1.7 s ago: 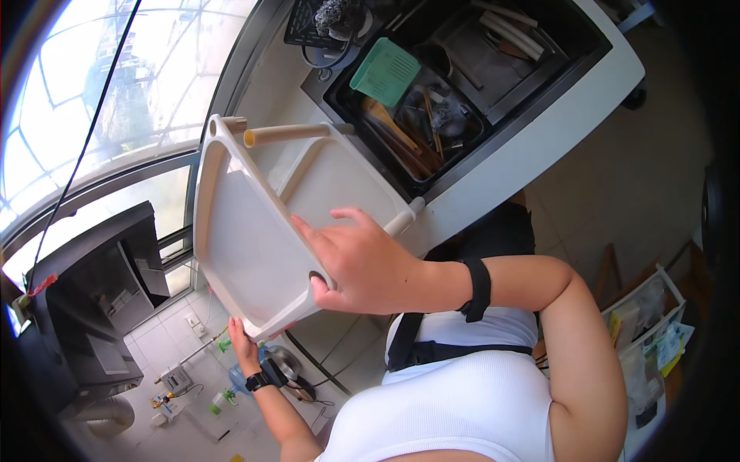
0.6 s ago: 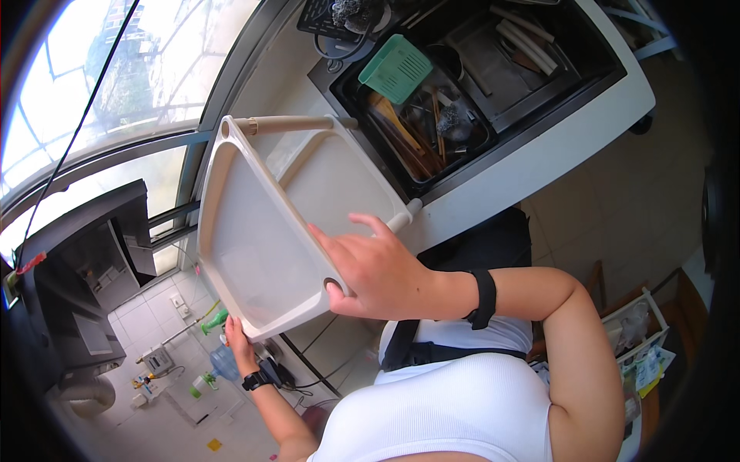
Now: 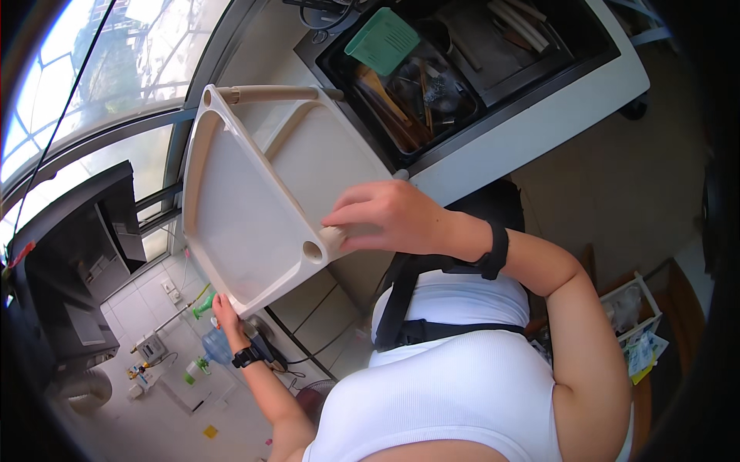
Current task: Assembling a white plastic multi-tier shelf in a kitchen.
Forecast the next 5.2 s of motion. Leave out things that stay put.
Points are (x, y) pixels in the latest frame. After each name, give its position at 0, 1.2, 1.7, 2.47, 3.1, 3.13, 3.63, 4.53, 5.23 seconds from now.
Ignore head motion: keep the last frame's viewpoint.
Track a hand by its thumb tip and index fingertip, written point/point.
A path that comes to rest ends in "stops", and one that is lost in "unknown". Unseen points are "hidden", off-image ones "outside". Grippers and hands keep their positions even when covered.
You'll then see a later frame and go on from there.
left hand: (222, 290)/(223, 285) (266, 269)/(239, 242) (340, 244)/(321, 239) (352, 266)/(308, 202) (239, 105)/(218, 86) (239, 107)/(219, 88) (248, 112)/(231, 92) (205, 278)/(172, 238) (144, 234)/(137, 194)
right hand: (351, 241)/(329, 219) (343, 242)/(330, 224) (351, 233)/(342, 217) (359, 232)/(346, 216) (338, 73)/(324, 62) (331, 77)/(316, 65) (316, 101)/(293, 83) (693, 228)/(691, 184) (287, 85)/(283, 66)

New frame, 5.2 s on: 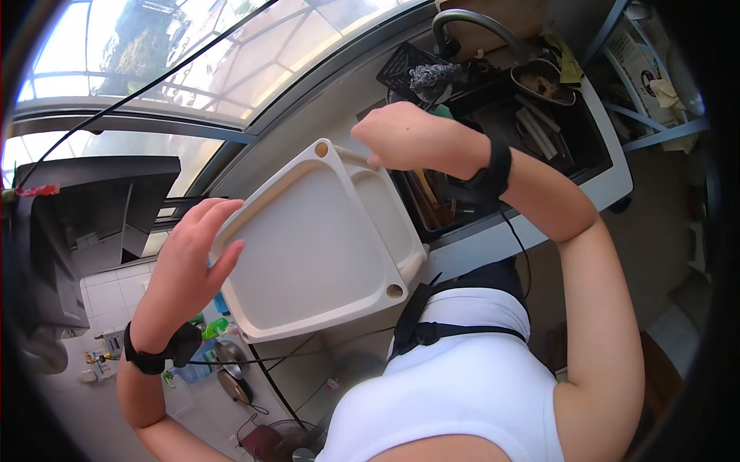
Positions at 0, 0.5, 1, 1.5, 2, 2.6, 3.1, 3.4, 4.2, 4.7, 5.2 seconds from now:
white plastic shelf tray: (308, 247) (313, 261) (309, 268) (307, 271) (304, 262) (306, 273) (320, 264) (301, 245) (301, 245) (266, 246) (262, 245)
left hand: (236, 241)/(240, 201) (346, 170)/(313, 128) (347, 184)/(322, 132) (347, 187)/(317, 137) (339, 117)/(336, 134) (347, 127)/(338, 143) (348, 113)/(340, 129) (221, 163)/(206, 147) (286, 308)/(268, 294) (285, 304)/(276, 296) (291, 303)/(281, 295)
right hand: (382, 158)/(380, 140) (357, 174)/(359, 163) (352, 175)/(357, 169) (351, 173)/(354, 167) (353, 170)/(355, 167) (355, 173)/(356, 169) (361, 177)/(359, 160) (401, 193)/(391, 160) (301, 339)/(281, 328) (273, 326)/(247, 318) (272, 320)/(250, 312)

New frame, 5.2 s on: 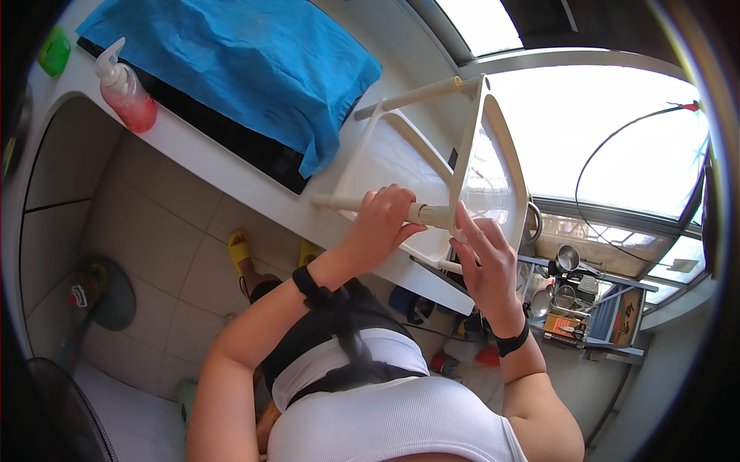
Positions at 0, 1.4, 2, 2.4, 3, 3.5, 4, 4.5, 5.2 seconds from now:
white plastic shelf tray: (491, 176) (491, 183) (492, 195) (492, 195) (492, 195) (492, 195) (489, 195) stops
left hand: (418, 224)/(413, 202) (419, 215)/(418, 202) (380, 215)/(391, 185) (338, 125)/(350, 110) (393, 112)/(399, 101) (411, 104)/(422, 82) (443, 113)/(447, 98) (448, 112)/(442, 107) (448, 114)/(441, 110)
right hand: (457, 242)/(457, 204) (389, 218)/(402, 151) (381, 240)/(407, 168) (503, 285)/(528, 241) (628, 325)/(629, 313) (587, 154)/(588, 136) (480, 123)/(476, 90) (482, 118)/(476, 93) (483, 119)/(479, 96)

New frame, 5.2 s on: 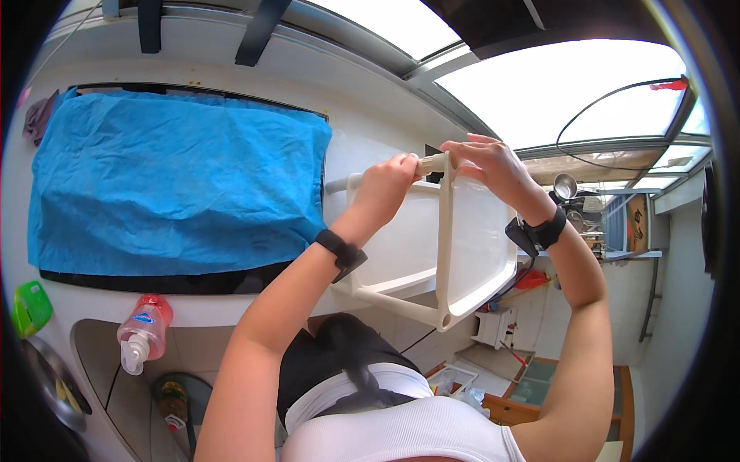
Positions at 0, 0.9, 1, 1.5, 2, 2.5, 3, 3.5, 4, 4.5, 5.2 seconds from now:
white plastic shelf tray: (476, 240) (478, 249) (476, 251) (475, 253) (453, 224) (453, 224) (453, 224) (474, 230) (481, 240) stops
left hand: (418, 170)/(410, 168) (422, 177)/(415, 171) (420, 177)/(414, 171) (419, 176)/(413, 169) (401, 166)/(402, 156) (279, 237)/(258, 208) (522, 274)/(529, 252) (498, 274)/(501, 245) (488, 280)/(503, 249) (488, 281)/(505, 250) (485, 290)/(496, 255)
right hand: (455, 169)/(445, 147) (428, 117)/(424, 100) (425, 118)/(420, 101) (423, 118)/(418, 101) (527, 174)/(530, 153) (492, 258)/(494, 246) (448, 269)/(451, 264) (441, 283)/(446, 276) (501, 295)/(507, 282) unknown

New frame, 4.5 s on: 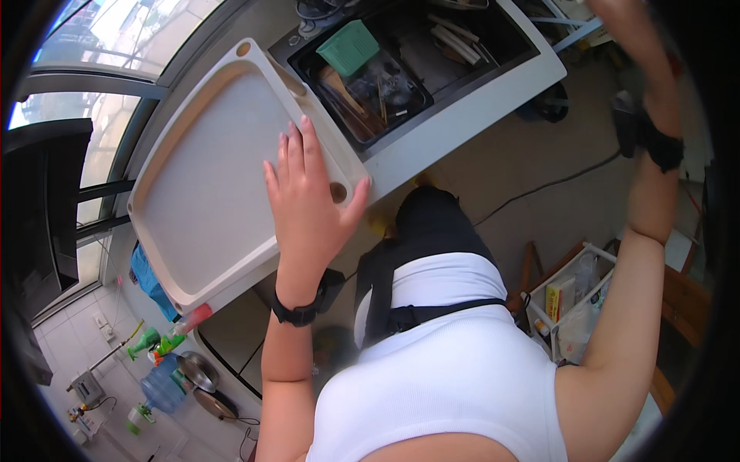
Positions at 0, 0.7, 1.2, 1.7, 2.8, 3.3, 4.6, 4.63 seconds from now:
white plastic shelf tray: (222, 179) (222, 179) (222, 179) (222, 179) (222, 212) (226, 203) (253, 162) (253, 162)
left hand: (349, 183)/(296, 128) (349, 205)/(295, 147) (347, 208)/(297, 145) (240, 185)/(214, 149) (236, 57)/(239, 79) (250, 60)/(244, 81) (158, 169)/(159, 128) (200, 177)/(194, 137)

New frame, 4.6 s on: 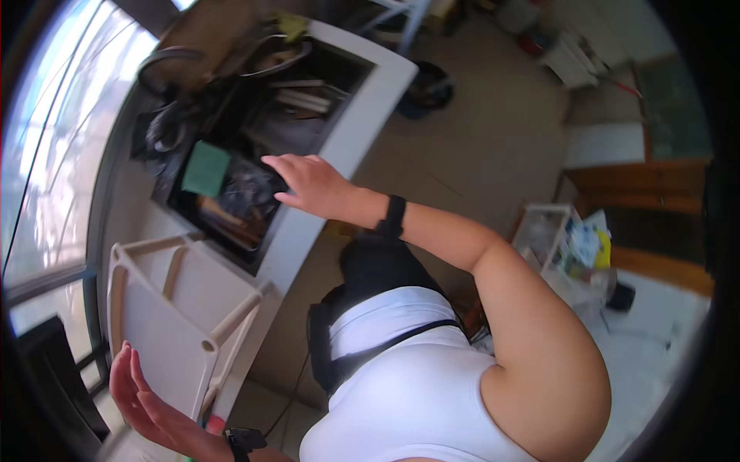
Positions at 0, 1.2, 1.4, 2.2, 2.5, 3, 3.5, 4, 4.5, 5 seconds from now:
left hand: (128, 374)/(116, 344) (543, 215)/(542, 212) (550, 222)/(550, 216) (552, 241)/(550, 238) (552, 242)/(552, 239) (550, 241)/(551, 239) (537, 211)/(552, 205) (551, 285)/(552, 296) (528, 321)/(530, 329) (524, 320)/(530, 325)
right hand: (286, 191)/(275, 153) (578, 230)/(584, 222) (577, 225)/(583, 220) (561, 227)/(571, 225) (560, 228)/(572, 225) (560, 228)/(576, 225) (537, 277)/(544, 274) (493, 316)/(495, 317) (513, 287)/(515, 293) (514, 277)/(518, 280)

